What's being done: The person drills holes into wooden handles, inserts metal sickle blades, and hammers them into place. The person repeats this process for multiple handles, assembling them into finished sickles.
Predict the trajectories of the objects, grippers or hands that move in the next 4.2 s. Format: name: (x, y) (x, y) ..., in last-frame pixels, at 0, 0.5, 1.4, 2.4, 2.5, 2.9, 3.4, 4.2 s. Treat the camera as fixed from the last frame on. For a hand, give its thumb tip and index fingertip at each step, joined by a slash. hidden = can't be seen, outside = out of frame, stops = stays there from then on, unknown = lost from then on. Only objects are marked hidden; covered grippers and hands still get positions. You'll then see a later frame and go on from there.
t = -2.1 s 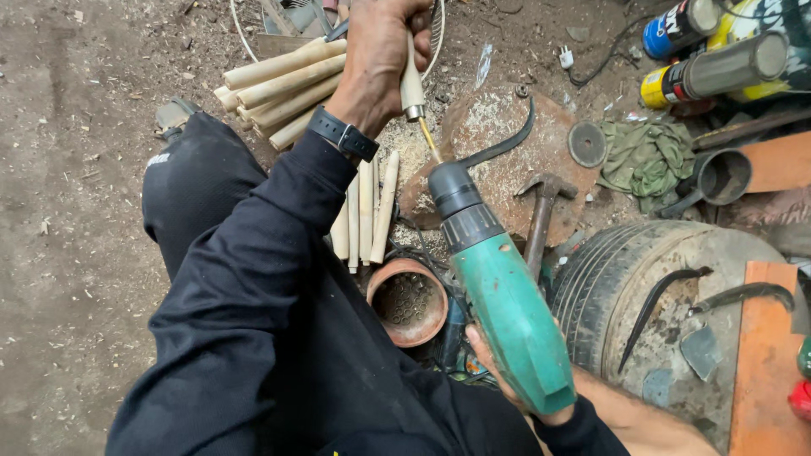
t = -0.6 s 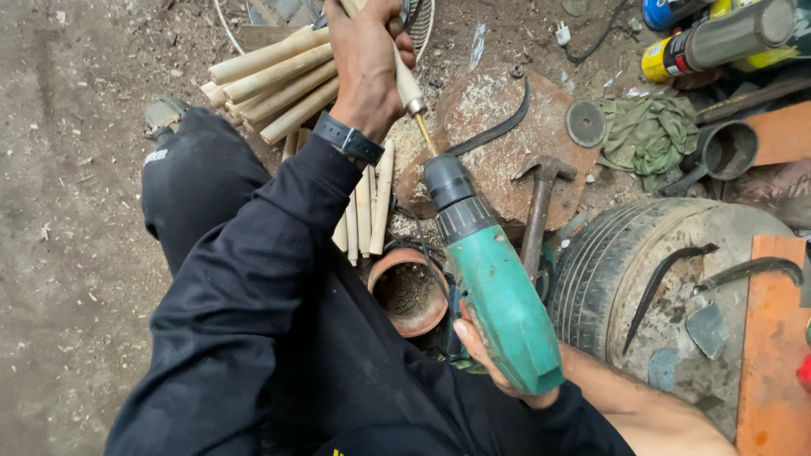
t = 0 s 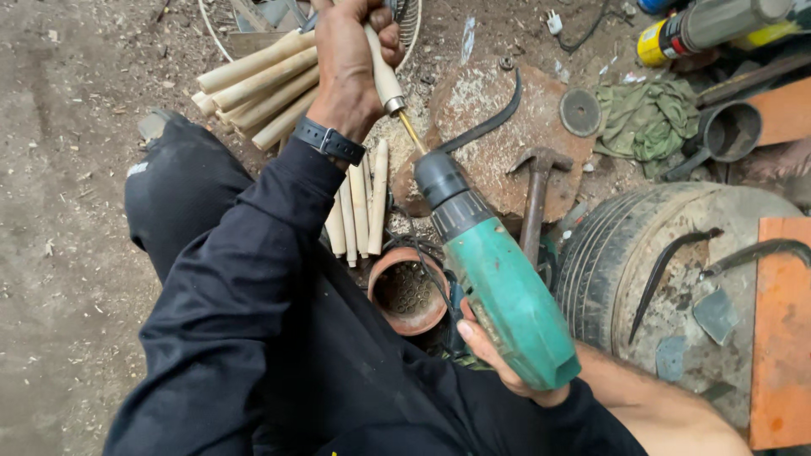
green cordless drill: (497, 276) (494, 281) (416, 314) (431, 324) stops
pale wooden handle: (376, 51) (371, 47) (451, 93) (515, 123) (531, 111) (564, 137) (552, 174) (543, 221)
curved metal sickle blade: (498, 119) (498, 119) (498, 119) (498, 119) (498, 119) (498, 119) (498, 119) (514, 137)
left hand: outside/(364, 1) outside/(370, 21) (465, 51)/(461, 20) (508, 104)/(521, 97) (522, 103)/(531, 101) (556, 151)/(566, 144) (519, 182)/(541, 150) (488, 167)/(485, 170)
right hand: (469, 328)/(471, 304) (458, 329)/(463, 304) (457, 335)/(429, 294) (523, 219)/(549, 170) (537, 232)/(565, 184) (590, 226)/(644, 173) (554, 201)/(573, 167) (538, 224)/(537, 199)

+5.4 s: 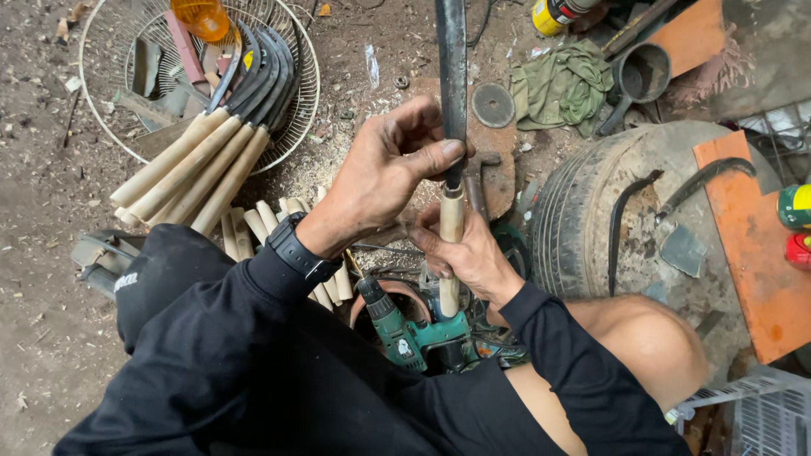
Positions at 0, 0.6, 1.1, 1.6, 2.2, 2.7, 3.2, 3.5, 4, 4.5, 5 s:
pale wooden handle: (451, 251) (453, 212) hidden hidden (424, 208) (444, 225) (446, 201) (423, 186) (416, 188) (411, 227) (447, 202)
curved metal sickle blade: (452, 70) (524, 98) (532, 137) (562, 66) outside (361, 4) outside outside outside (625, 26) (740, 70)
left hand: (457, 151)/(462, 135) (494, 218)/(491, 207) (494, 215)/(478, 206) (483, 132)/(469, 120) outside (331, 9)/(403, 40) (385, 49)/(427, 83) (434, 110)/(434, 95) (452, 138)/(471, 107) (477, 217)/(468, 220) (475, 231)/(481, 217)
right hand: (413, 233)/(422, 229) (430, 222)/(423, 208) (426, 226)/(427, 217) (422, 175)/(422, 145) (403, 190)/(400, 192) (438, 173)/(397, 179) (475, 158)/(418, 179) (436, 175)/(421, 155) (522, 72)/(512, 59) (536, 113)/(534, 108) (614, 124)/(614, 126)

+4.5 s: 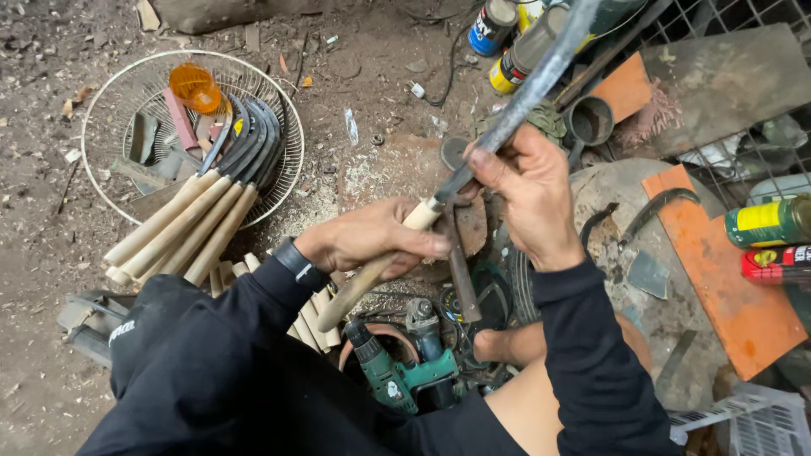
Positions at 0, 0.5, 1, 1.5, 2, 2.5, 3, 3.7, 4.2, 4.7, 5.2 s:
pale wooden handle: (380, 262) (413, 238) (370, 241) (368, 246) (385, 240) (401, 240) (437, 235) (381, 259) (376, 255) (389, 259) (382, 263)
curved metal sickle blade: (539, 86) (625, 117) (593, 120) (565, 118) (555, 115) (548, 87) (424, 54) (286, 67) (284, 87) (292, 86) (270, 88)
left hand: (438, 249)/(433, 253) (439, 262)/(444, 249) (427, 236)/(426, 232) (434, 234)/(425, 228) (430, 231)/(416, 230) (464, 191)/(465, 178) (448, 154)/(458, 142) (282, 55)/(312, 72) (239, 28)/(274, 46) (266, 47)/(302, 65) (236, 60)/(307, 78)
right hand: (478, 157)/(477, 153) (538, 163)/(539, 164) (489, 181)/(493, 174) (481, 175)/(480, 174) (482, 169)/(481, 168) (493, 135)/(493, 131) (473, 171)/(457, 160) (362, 278)/(360, 265) (385, 256)/(359, 254) (407, 234)/(359, 266) (397, 249)/(345, 247)

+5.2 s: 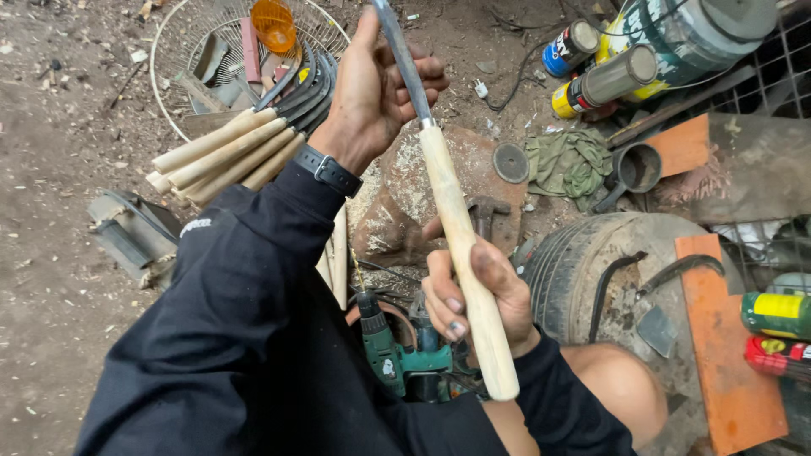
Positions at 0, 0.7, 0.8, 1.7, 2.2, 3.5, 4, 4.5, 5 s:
pale wooden handle: (464, 253) (424, 258) (426, 259) (461, 251) hidden hidden hidden (482, 292) (482, 303)
curved metal sickle blade: (398, 51) (393, 68) (394, 70) (498, 96) (487, 191) (534, 211) (516, 161) (436, 106) (427, 97)
left hand: (362, 13)/(418, 50) (383, 20)/(399, 48) (385, 19)/(400, 43) (518, 143)/(523, 138) (527, 234)/(533, 219) (534, 252)/(551, 240) (513, 217)/(517, 212) (441, 85)/(442, 83) (432, 83)/(434, 84)
right hand: (489, 244)/(426, 227) (430, 240)/(394, 247) (434, 236)/(394, 252) (442, 233)/(442, 230) (458, 242)/(459, 228) (467, 260)/(464, 235) (464, 257)/(464, 227) (451, 256)/(441, 216) (481, 222)/(434, 208)

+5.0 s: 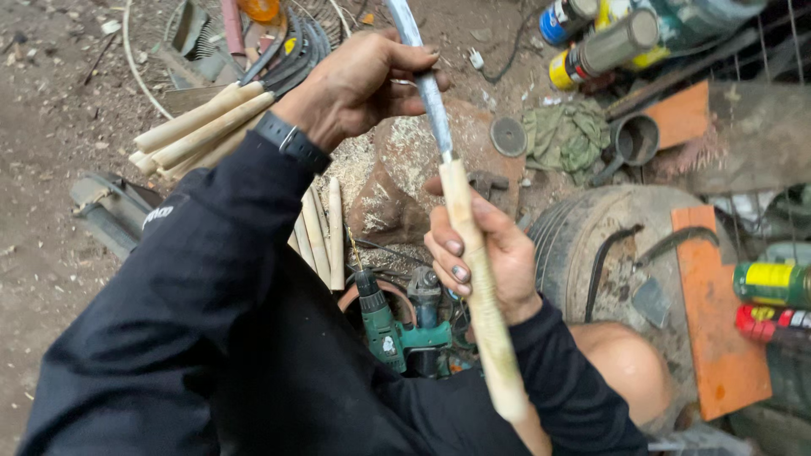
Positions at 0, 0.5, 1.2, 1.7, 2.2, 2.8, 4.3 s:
pale wooden handle: (480, 281) (468, 277) hidden hidden hidden (473, 203) (502, 208)
curved metal sickle blade: (421, 66) (408, 51) (588, 87) (538, 122) (535, 66) outside (487, 14)
left hand: (426, 51)/(428, 52) (412, 26)/(412, 34) (561, 156)/(578, 147) (538, 182)/(536, 165) (529, 129)/(531, 113) outside/(474, 31) (478, 70)/(487, 68)
right hand: (478, 198)/(430, 184) (465, 194)/(416, 169) (452, 185)/(451, 161) (454, 186)/(448, 172) (460, 157)/(463, 140) (455, 201)/(445, 195) (530, 177)/(461, 169)

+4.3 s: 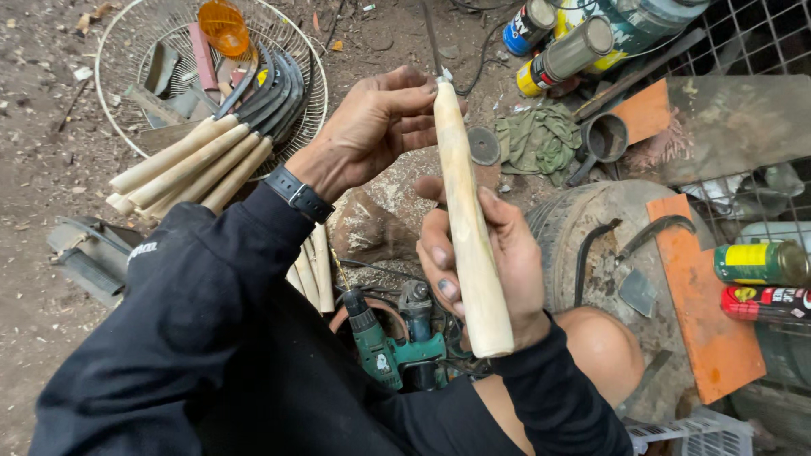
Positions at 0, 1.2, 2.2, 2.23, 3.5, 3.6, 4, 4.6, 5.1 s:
pale wooden handle: (469, 218) (406, 225) (430, 221) (430, 222) (431, 210) (429, 209) (450, 188) (451, 166) (448, 223)
curved metal sickle blade: (431, 35) (447, 42) (511, 84) (507, 85) (466, 91) (476, 84) (590, 100) (587, 92) (513, 63)
left hand: (432, 87)/(442, 85) (431, 98)/(439, 91) (467, 154)/(484, 157) (467, 155)/(482, 162) (442, 126)/(475, 138) (455, 137)/(474, 148) (466, 107)/(477, 103) (417, 80)/(423, 93) (463, 152)/(480, 127)
right hand: (488, 186)/(422, 185) (411, 229)/(396, 205) (420, 219)/(419, 209) (420, 219)/(421, 208) (407, 213)/(437, 192) (403, 213)/(432, 196) (462, 151)/(458, 155) (449, 157)/(454, 163) (428, 202)/(433, 196)

